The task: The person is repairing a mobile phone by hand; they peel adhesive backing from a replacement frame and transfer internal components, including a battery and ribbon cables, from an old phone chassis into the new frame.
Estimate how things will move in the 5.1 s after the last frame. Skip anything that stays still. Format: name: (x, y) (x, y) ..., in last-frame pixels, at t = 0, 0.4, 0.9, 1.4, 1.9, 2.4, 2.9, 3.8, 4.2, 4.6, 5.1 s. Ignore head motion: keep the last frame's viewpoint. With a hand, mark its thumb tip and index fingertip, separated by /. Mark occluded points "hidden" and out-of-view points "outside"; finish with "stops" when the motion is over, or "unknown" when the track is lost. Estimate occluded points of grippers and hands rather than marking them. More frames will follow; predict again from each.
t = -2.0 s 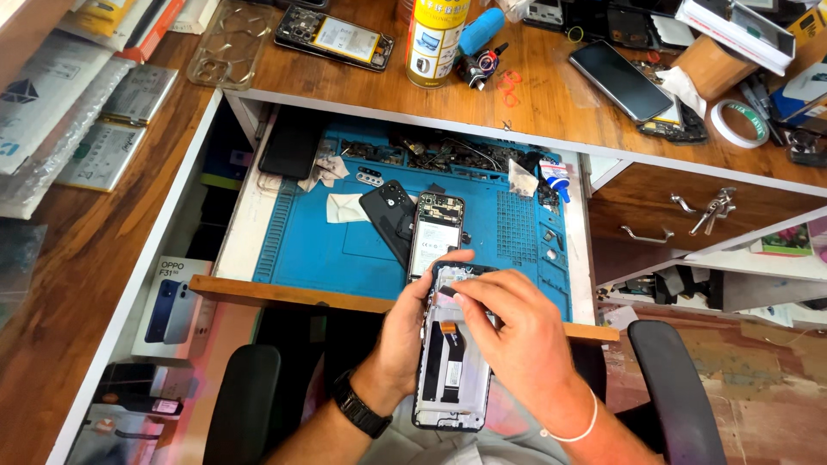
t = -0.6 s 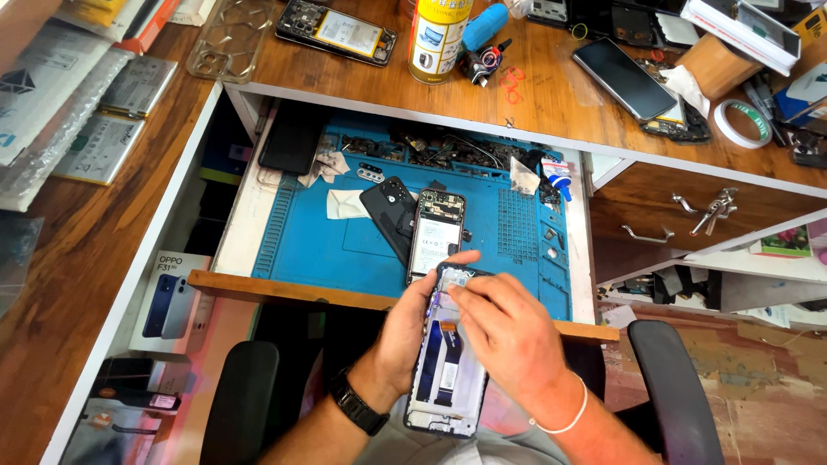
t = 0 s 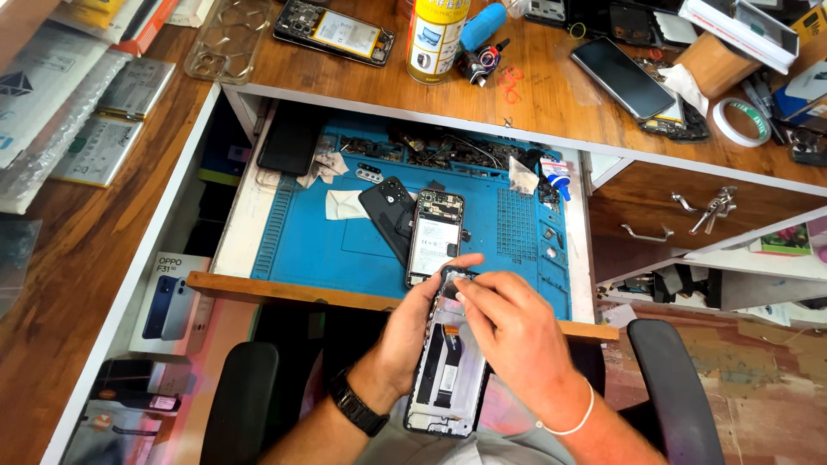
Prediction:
small thin dark scraper blade: (452, 289) (455, 293) (454, 302) (455, 292) (461, 299) (453, 308) stops
right hand: (463, 302)/(460, 284) (467, 305)/(466, 287) (464, 315)/(462, 296) (465, 306)/(464, 288) (474, 307)/(473, 291) (467, 318)/(467, 300) (460, 326)/(462, 300) (454, 328)/(458, 304) stops

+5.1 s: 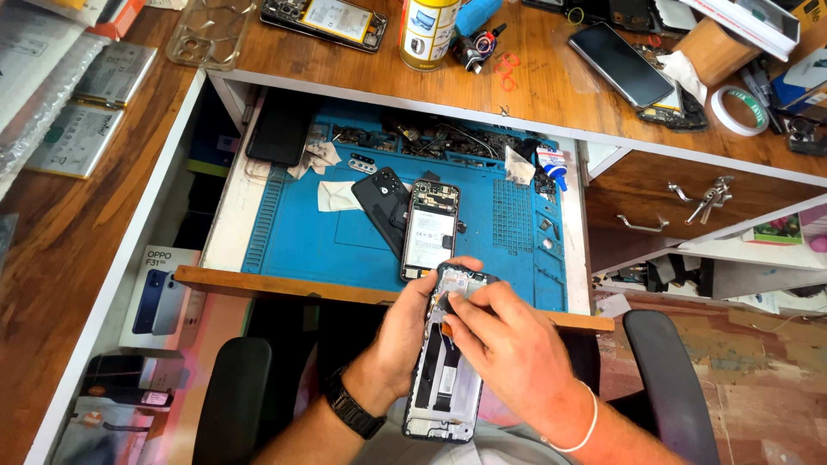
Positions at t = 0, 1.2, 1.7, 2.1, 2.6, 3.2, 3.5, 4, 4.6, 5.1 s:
right hand: (450, 324)/(453, 299) (448, 325)/(449, 299) (447, 325)/(448, 300) (447, 326)/(448, 299) (447, 324)/(447, 298) (445, 324)/(447, 300) (446, 324)/(448, 299) (456, 317)/(457, 296) (466, 319)/(466, 301) (468, 315)/(462, 305)

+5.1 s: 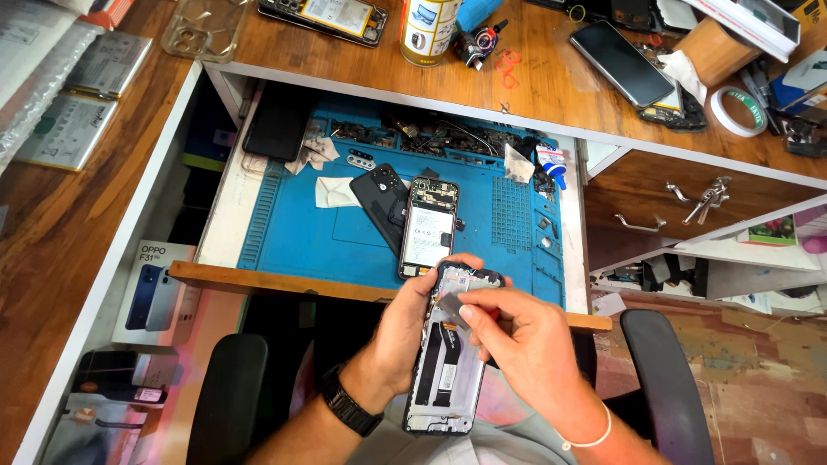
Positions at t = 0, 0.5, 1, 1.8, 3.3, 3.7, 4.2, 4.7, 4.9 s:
phone display frame with ribbon cable: (451, 350) (452, 350) (453, 351) (451, 349) (450, 366) stops
left hand: (433, 268)/(479, 265) (432, 273)/(474, 266) (433, 274)/(475, 267) (431, 269)/(472, 266) (439, 276)/(487, 287) (443, 276)/(497, 293) stops
right hand: (468, 314)/(462, 303) (461, 311)/(460, 303) (459, 308)/(457, 314) (456, 310)/(462, 298) (459, 333)/(450, 306) (455, 323)/(452, 306) (457, 318)/(459, 308) (457, 324)/(455, 309) (457, 327)/(454, 307)

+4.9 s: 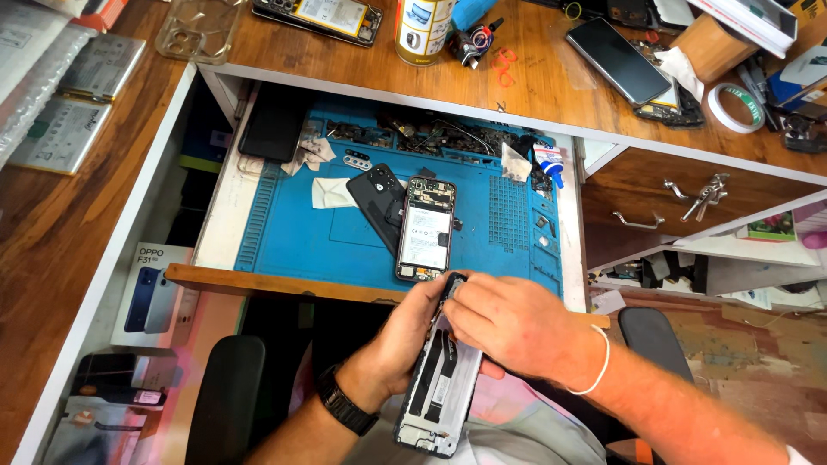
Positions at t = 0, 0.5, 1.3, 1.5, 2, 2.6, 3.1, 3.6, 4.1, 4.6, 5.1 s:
phone display frame with ribbon cable: (447, 367) (444, 368) (446, 370) (446, 369) (446, 370) (448, 372) (486, 384) (527, 414) (537, 424) (543, 429) (516, 362)
left hand: (442, 277)/(494, 294) (446, 276)/(498, 297) (445, 277)/(493, 289) (447, 278)/(498, 295) (446, 279)/(497, 297) (448, 280)/(498, 292) (461, 284)/(521, 294) (490, 304)/(562, 313) (509, 312)/(572, 338) (515, 314)/(571, 346) (466, 265)/(512, 249)
right hand: (456, 328)/(452, 307) (455, 321)/(451, 309) (457, 327)/(454, 313) (459, 330)/(456, 314) (459, 328)/(458, 315) (464, 318)/(466, 305) (558, 334)/(546, 307) (609, 368)/(596, 327) (626, 405)/(608, 336) (638, 423)/(612, 345) (542, 397)/(526, 342)

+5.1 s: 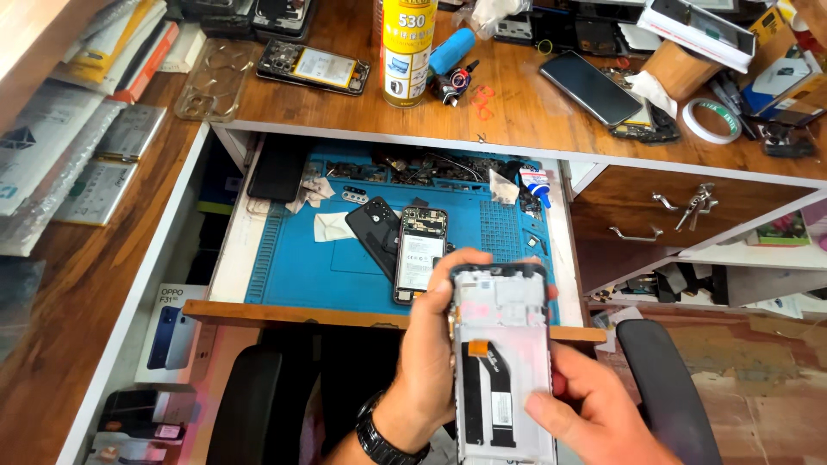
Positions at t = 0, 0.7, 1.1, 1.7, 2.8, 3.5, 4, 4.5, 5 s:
phone display frame with ribbon cable: (504, 367) (511, 355) (506, 353) (493, 351) (487, 352) (465, 338) (479, 340) stops
left hand: (442, 276)/(484, 258) (473, 304)/(463, 261) (474, 301)/(462, 263) (471, 303)/(463, 252) (463, 310)/(459, 251) (446, 295)/(437, 250) (448, 287)/(440, 242) (449, 291)/(442, 245) (453, 292)/(446, 246)
right hand: (537, 402)/(521, 351) (520, 397)/(530, 352) (511, 400)/(520, 352) (501, 400)/(503, 341) (495, 399)/(494, 341) (473, 382)/(473, 328) (489, 381)/(487, 344) (492, 391)/(490, 343) (488, 399)/(490, 339)

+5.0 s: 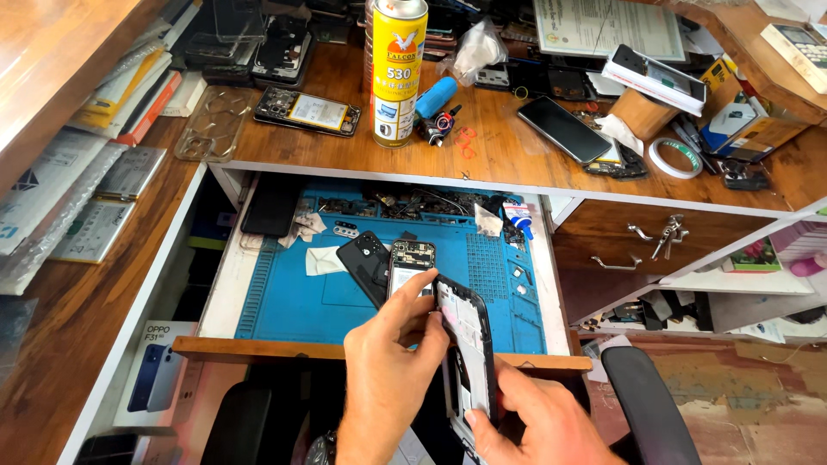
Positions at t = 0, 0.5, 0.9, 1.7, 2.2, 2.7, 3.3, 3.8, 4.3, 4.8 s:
phone display frame with ribbon cable: (469, 366) (471, 365) (475, 369) (479, 371) (485, 373) (484, 373) (483, 377) (498, 383) (492, 389) (433, 345)
left hand: (438, 316)/(431, 272) (443, 316)/(434, 269) (446, 319)/(435, 270) (453, 321)/(442, 273) (450, 328)/(442, 273) (449, 327)/(442, 275) (450, 329)/(441, 275) (436, 333)/(440, 285) (419, 309)/(432, 271) (386, 283)/(415, 282)
right hand: (476, 422)/(477, 362) (478, 426)/(478, 358) (481, 427)/(480, 355) (483, 427)/(482, 356) (496, 428)/(492, 359) (496, 427)/(491, 359) (494, 432)/(492, 359) (523, 429)/(507, 357) (526, 420)/(499, 360) (484, 329)/(476, 305)

